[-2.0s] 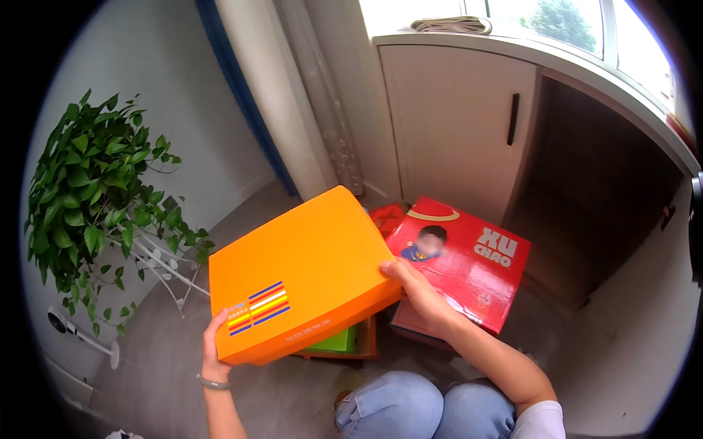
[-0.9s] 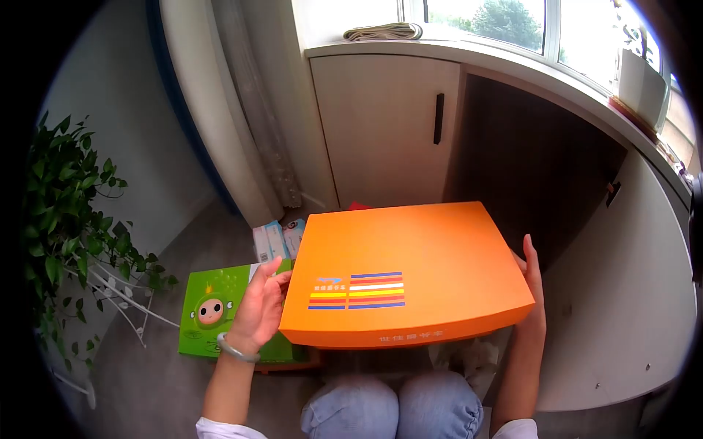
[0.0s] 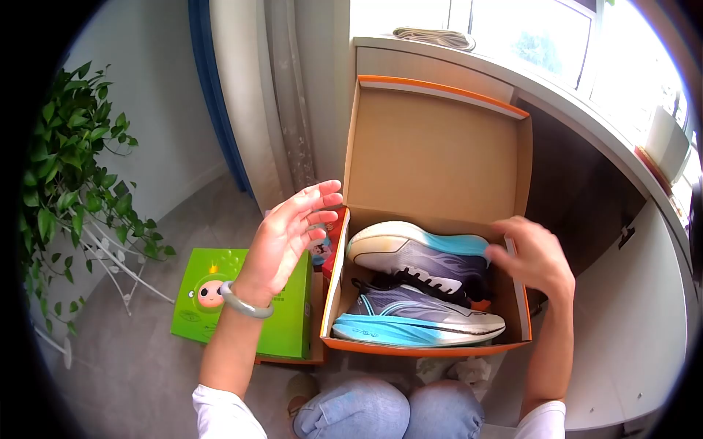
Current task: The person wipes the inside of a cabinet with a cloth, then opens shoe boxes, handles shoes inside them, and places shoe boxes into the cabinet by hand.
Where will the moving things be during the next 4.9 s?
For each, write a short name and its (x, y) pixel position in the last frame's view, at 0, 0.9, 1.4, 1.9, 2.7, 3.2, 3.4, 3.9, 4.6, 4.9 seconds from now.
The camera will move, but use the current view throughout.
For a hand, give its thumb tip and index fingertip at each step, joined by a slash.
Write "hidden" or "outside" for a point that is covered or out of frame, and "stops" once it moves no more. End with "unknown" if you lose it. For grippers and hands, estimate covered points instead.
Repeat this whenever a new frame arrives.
bright orange shoe box with stripes: (426, 274) (426, 275) (429, 267) (427, 286) (539, 252) (513, 253) (504, 246) (495, 233) (516, 207) (516, 207)
left hand: (308, 193)/(333, 185) (365, 191)/(353, 170) (322, 129)/(355, 146) (347, 273)/(335, 240) (384, 326)/(362, 290) (385, 315)/(381, 297) (388, 311)/(383, 294) (396, 304)/(394, 290) (367, 283)/(335, 261) (356, 285)/(339, 271)
right hand: (492, 253)/(499, 222) (471, 289)/(459, 251) (561, 232)/(554, 228) (535, 292)/(519, 278) (557, 331)/(540, 311) (506, 271)/(495, 272) (509, 278)/(503, 283) (507, 257)/(502, 257) (481, 275)/(481, 271) (479, 285)/(477, 280)

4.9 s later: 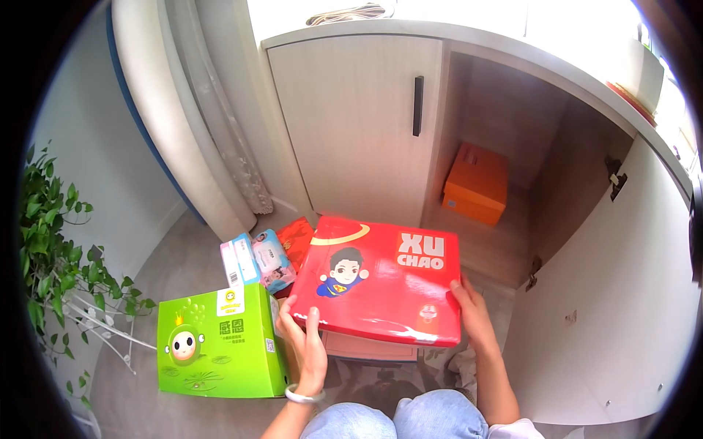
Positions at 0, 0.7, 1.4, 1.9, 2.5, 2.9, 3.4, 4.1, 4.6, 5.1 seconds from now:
red cartoon shoe box: (379, 279) (384, 283) (406, 278) (467, 257) (493, 221) (504, 178) (481, 172) (478, 165) stops
green cartoon shoe box: (219, 342) (219, 342) (219, 342) (219, 342) (219, 342) (219, 342) (219, 342) (219, 342) (247, 335) (242, 343)
left hand: (311, 311)/(292, 299) (291, 326)/(264, 287) (337, 333)/(327, 319) (346, 332)/(344, 325) (344, 332)/(344, 325) (347, 330)/(347, 325) (352, 329)/(352, 324) (220, 387)/(211, 373) (206, 398)/(186, 378) (147, 381)/(148, 355)
right hand: (452, 282)/(452, 272) (515, 273)/(493, 261) (478, 304)/(464, 299) (528, 311)/(519, 293) (532, 280)/(523, 265) (515, 215)/(509, 211) (502, 208)/(523, 215) (384, 250)/(378, 244) (306, 328)/(313, 309) (342, 314)/(309, 281)

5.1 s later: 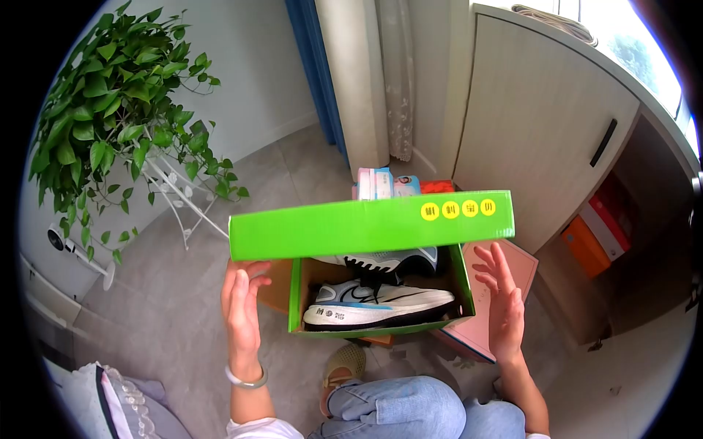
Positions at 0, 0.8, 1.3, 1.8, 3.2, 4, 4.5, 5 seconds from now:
green cartoon shoe box: (377, 274) (371, 265) (365, 261) (402, 272) stops
white and blue sneaker with black laces: (384, 263) (384, 263) (369, 244) (371, 251) (556, 291) (484, 269) (515, 296) (521, 320)
left hand: (236, 272)/(250, 243) (244, 239)/(244, 210) (299, 229)/(291, 197) (301, 231)/(308, 215) (506, 393)/(496, 325) (360, 320)/(444, 306) (407, 315)/(465, 305) (431, 312)/(465, 317)
right hand: (521, 289)/(490, 246) (471, 287)/(450, 279) (376, 280)/(399, 267) (394, 248)/(397, 235) (532, 276)/(499, 272) outside/(572, 338) (533, 354)/(574, 301) (545, 297)/(554, 273)

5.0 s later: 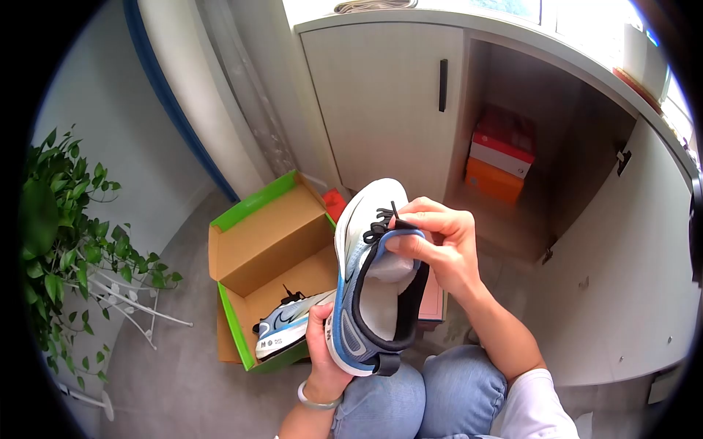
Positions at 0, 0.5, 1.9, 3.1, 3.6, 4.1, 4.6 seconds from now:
white and blue sneaker with black laces: (377, 277) (397, 334) (370, 261) (279, 264) (284, 266) (283, 263) (266, 229)
left hand: (325, 304)/(355, 295) (401, 290)/(394, 266) (414, 350)/(400, 338) (254, 307)/(254, 259) (257, 304)/(262, 257) (261, 293)/(263, 252) (230, 262)/(224, 232)
right hand: (393, 247)/(389, 225) (402, 286)/(403, 264) (402, 350)/(401, 260) (374, 344)/(351, 315) (372, 344)/(351, 318) (308, 324)/(298, 307) (313, 288)/(306, 270)

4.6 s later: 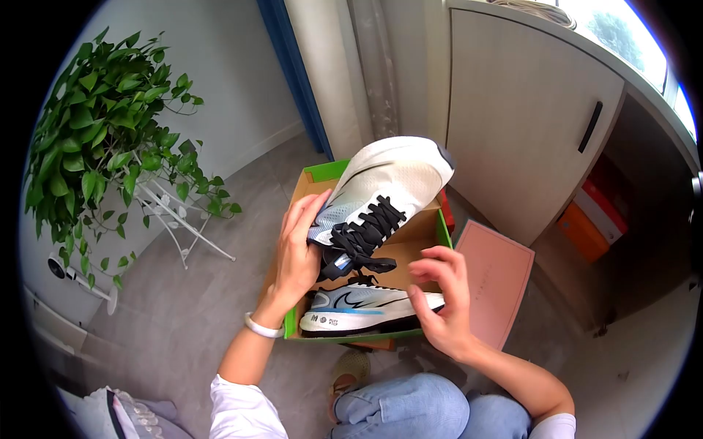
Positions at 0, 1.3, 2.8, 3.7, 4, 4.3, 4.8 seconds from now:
green cartoon shoe box: (368, 269) (368, 269) (381, 283) (489, 290) (596, 260) (634, 241) (620, 181)
white and blue sneaker with black laces: (377, 205) (362, 251) hidden hidden hidden hidden hidden
left hand: (319, 227)/(324, 191) (297, 273)/(291, 257) (274, 291)/(282, 269) (391, 357)/(374, 248) (521, 371)/(519, 231) (485, 369)/(509, 338) (428, 351)/(441, 331)
right hand: (410, 291)/(412, 270) (403, 274)/(369, 248) (500, 269)/(485, 256) (550, 335)/(529, 312) (601, 357)/(595, 331) (632, 306)/(622, 285) (621, 214)/(635, 224)

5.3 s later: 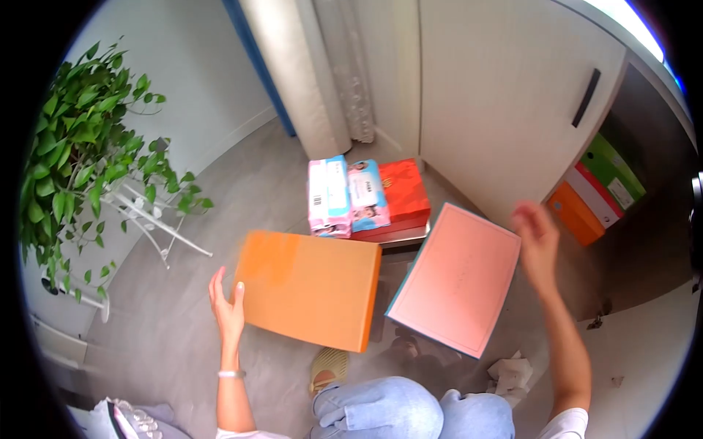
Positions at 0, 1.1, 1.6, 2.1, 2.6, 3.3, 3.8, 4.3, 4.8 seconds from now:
tan and orange shoe box: (308, 289) (247, 287) (289, 306) (292, 304) (275, 319) stops
white and teal sneaker with black laces: hidden hidden (266, 341) (301, 325) (287, 294) (399, 316) (393, 321) (396, 321) (435, 302)
left hand: (244, 286)/(237, 275) (156, 335)/(187, 267) (262, 297)/(270, 286) (285, 324)/(276, 316) (231, 319)/(243, 308) (366, 356)/(348, 318) (364, 296)/(373, 288) (332, 279)/(361, 285) (366, 389)/(377, 324)
right hand: (521, 222)/(519, 206) (343, 364)/(346, 285) (374, 323)/(388, 291) (429, 283)/(416, 300) (350, 326)/(352, 301) (421, 294)/(376, 294) (420, 290)/(383, 306) (423, 294)/(389, 301) (464, 304)/(404, 302)

